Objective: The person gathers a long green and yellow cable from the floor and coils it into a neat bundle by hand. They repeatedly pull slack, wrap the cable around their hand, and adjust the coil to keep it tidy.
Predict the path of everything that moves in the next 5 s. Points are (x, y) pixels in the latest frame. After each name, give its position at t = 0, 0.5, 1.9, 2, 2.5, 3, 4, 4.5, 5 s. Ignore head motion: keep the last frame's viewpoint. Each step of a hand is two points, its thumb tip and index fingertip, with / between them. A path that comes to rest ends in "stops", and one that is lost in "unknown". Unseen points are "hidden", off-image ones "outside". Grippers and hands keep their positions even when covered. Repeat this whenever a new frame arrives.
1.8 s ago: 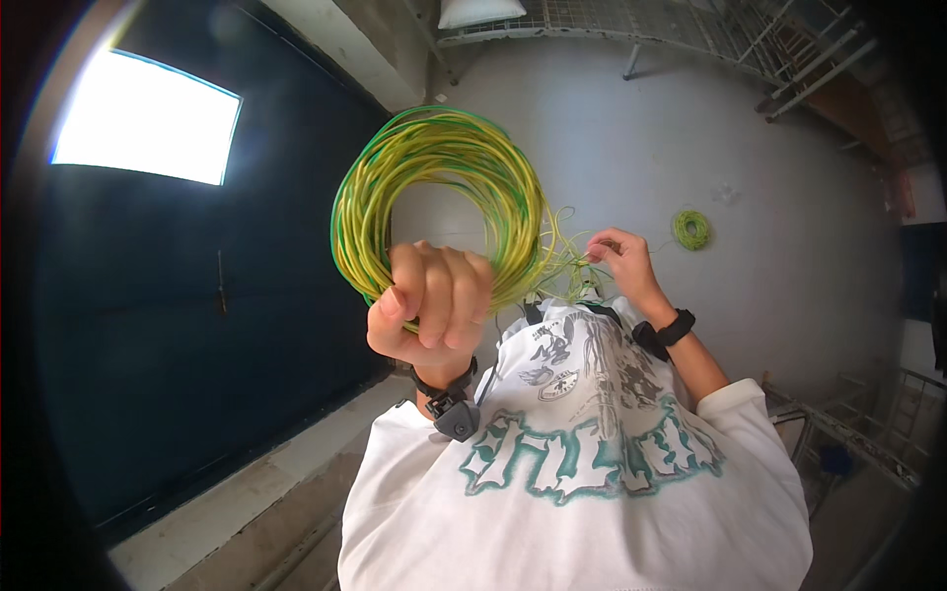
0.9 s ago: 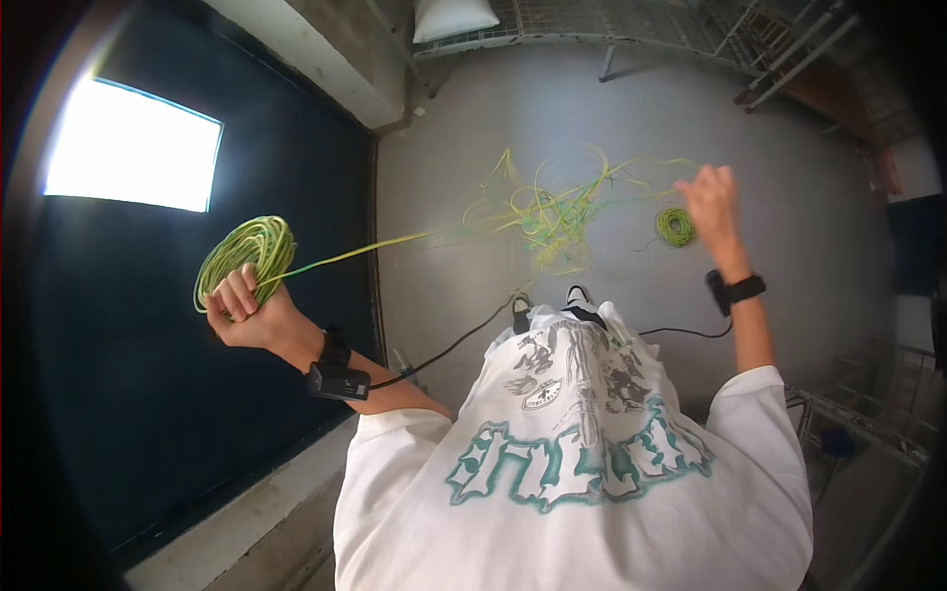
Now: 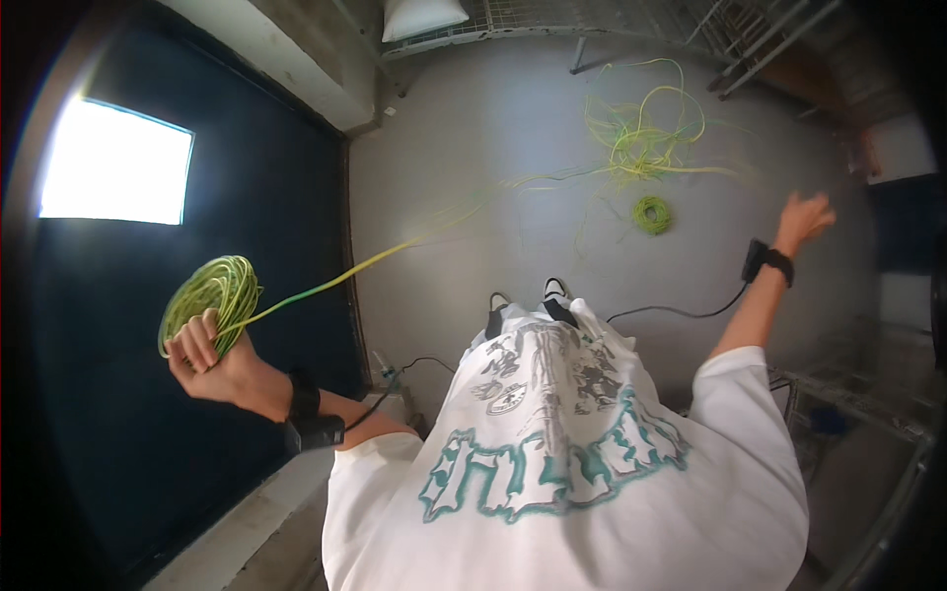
long green and yellow cable coil: (212, 306) (64, 406) outside (149, 549) (122, 443) (630, 256) (654, 341) (673, 334) (619, 347)
right hand: (793, 188)/(809, 186) (517, 310)/(512, 309) (911, 376)/(921, 356) (839, 269)/(834, 244) (569, 304)/(573, 270) (640, 202)/(572, 165) (612, 294)/(599, 230) (623, 212)/(665, 241) (573, 234)/(616, 258)

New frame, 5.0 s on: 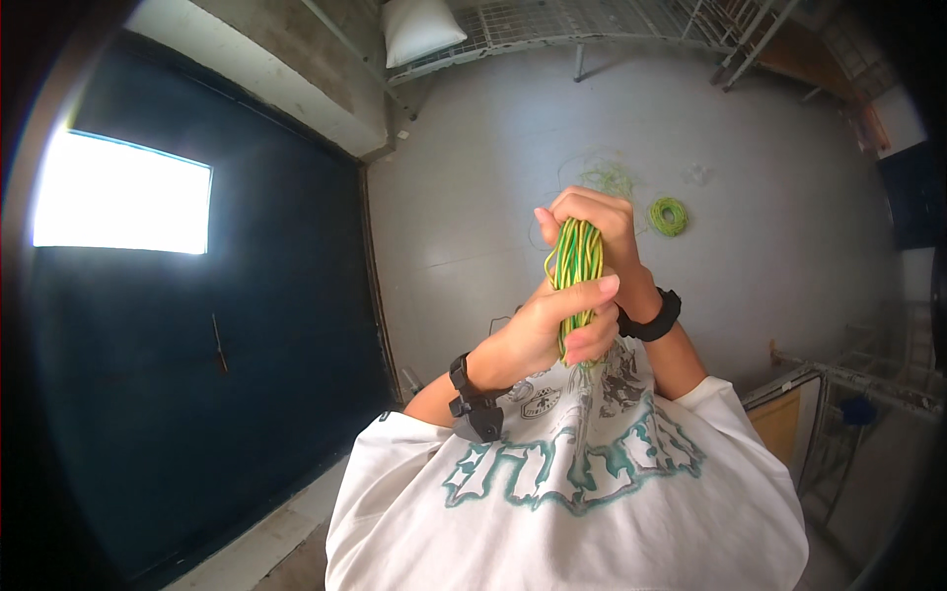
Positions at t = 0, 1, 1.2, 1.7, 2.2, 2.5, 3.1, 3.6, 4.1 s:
long green and yellow cable coil: (579, 284) (521, 296) (555, 327) (493, 260) (471, 252) (485, 261) (481, 267) (557, 288) (492, 235)
left hand: (609, 275)/(586, 312) (522, 392)/(495, 380) (544, 403)/(545, 390) (541, 296)/(535, 296) (488, 238)/(489, 250) (469, 249)/(484, 240) (431, 292)/(439, 321) (565, 355)/(567, 339) (548, 241)/(549, 256)
right hand: (542, 216)/(573, 228) (563, 253)/(575, 251) (570, 229)/(579, 215) (555, 273)/(551, 256) (547, 280)/(542, 299) (550, 281)/(549, 302) (558, 274)/(581, 294) (584, 207)/(602, 209) (547, 277)/(554, 256)

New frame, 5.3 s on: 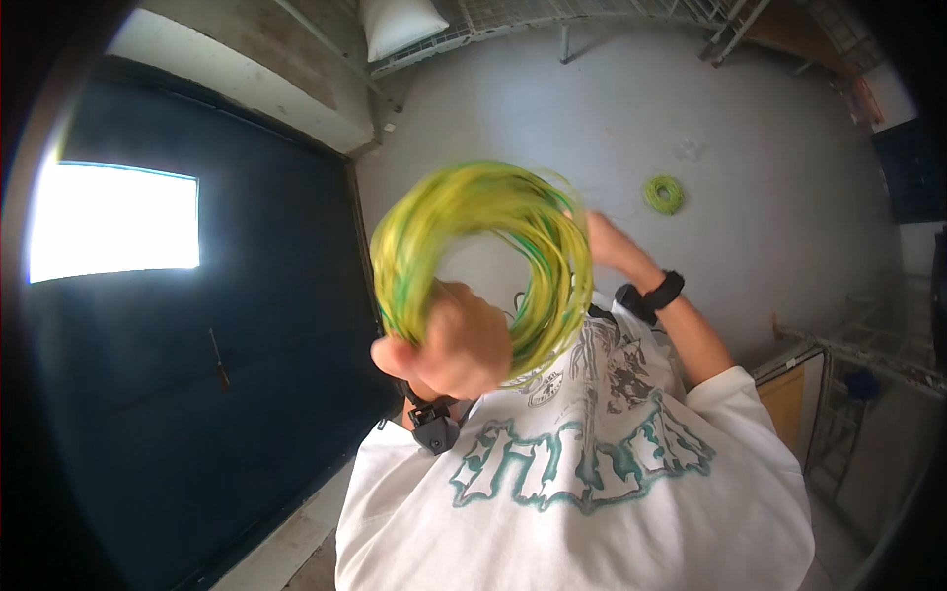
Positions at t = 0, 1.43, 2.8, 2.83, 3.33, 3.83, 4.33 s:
long green and yellow cable coil: (482, 272) (469, 246) (552, 294) (547, 288) (513, 268) (432, 229) (479, 236)
left hand: (382, 350)/(423, 371) (448, 233)/(471, 239) (571, 370)/(590, 352) (570, 362)/(588, 344) (579, 282)/(578, 261) (514, 220)/(504, 233) (489, 245)/(509, 209)
right hand: (555, 234)/(561, 233) (543, 301)/(552, 314) (598, 164)/(595, 147) (594, 171)/(593, 153) (581, 257)/(579, 224) (545, 291)/(550, 277) (558, 267)/(556, 286)

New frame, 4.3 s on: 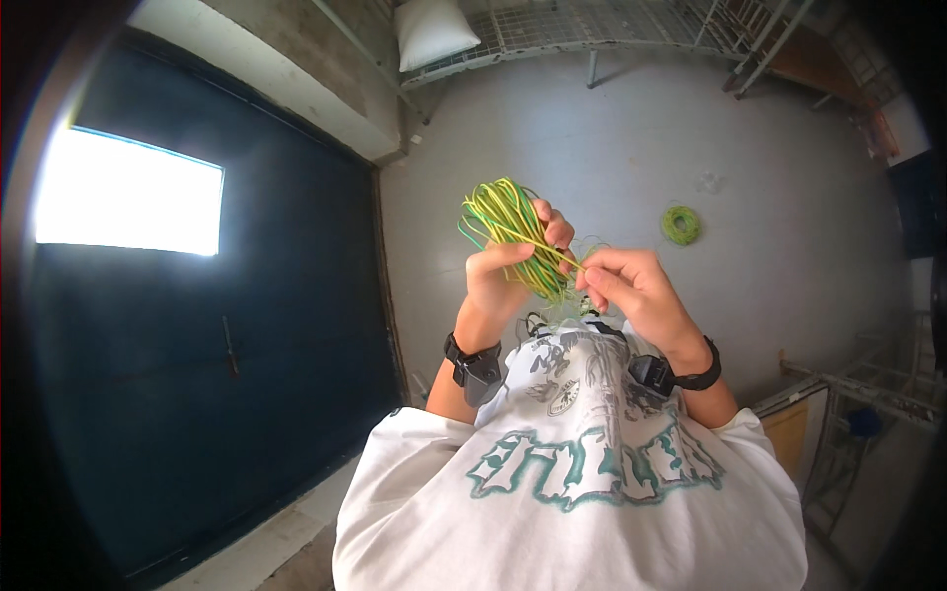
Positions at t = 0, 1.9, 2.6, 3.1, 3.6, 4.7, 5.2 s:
long green and yellow cable coil: (515, 238) (614, 380) (525, 205) (497, 190) (525, 196) (533, 195) (488, 175)
left hand: (527, 245)/(546, 214) (567, 455)/(583, 435) (587, 255)/(572, 251) (567, 183)/(567, 198) (567, 209)/(563, 184) (534, 221)/(590, 225) (537, 158)/(559, 188)
right hand: (587, 274)/(584, 293) (665, 90)/(661, 90) (658, 174)/(663, 174) (600, 250)/(609, 265) (607, 239)/(610, 262) (588, 294)/(591, 304) (581, 258)/(571, 250)

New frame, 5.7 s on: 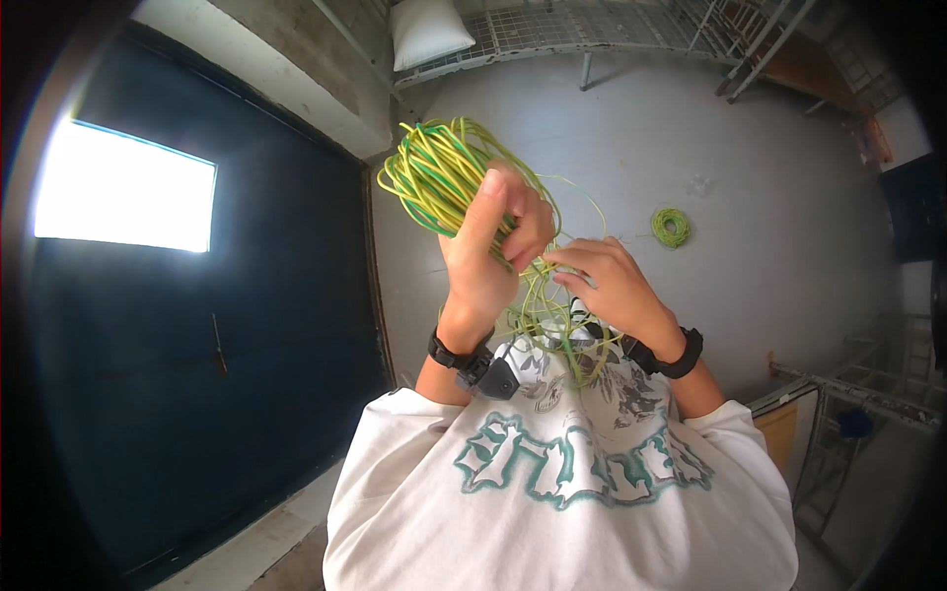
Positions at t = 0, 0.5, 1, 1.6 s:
long green and yellow cable coil: (463, 185) (463, 193) (379, 202) (435, 162)
left hand: (485, 176)/(511, 210) (492, 185)/(514, 219) (369, 177)/(405, 198) (470, 134)/(488, 165)
right hand: (562, 278)/(555, 256) (591, 240)/(605, 260) (784, 202)/(773, 210) (642, 202)/(640, 189)

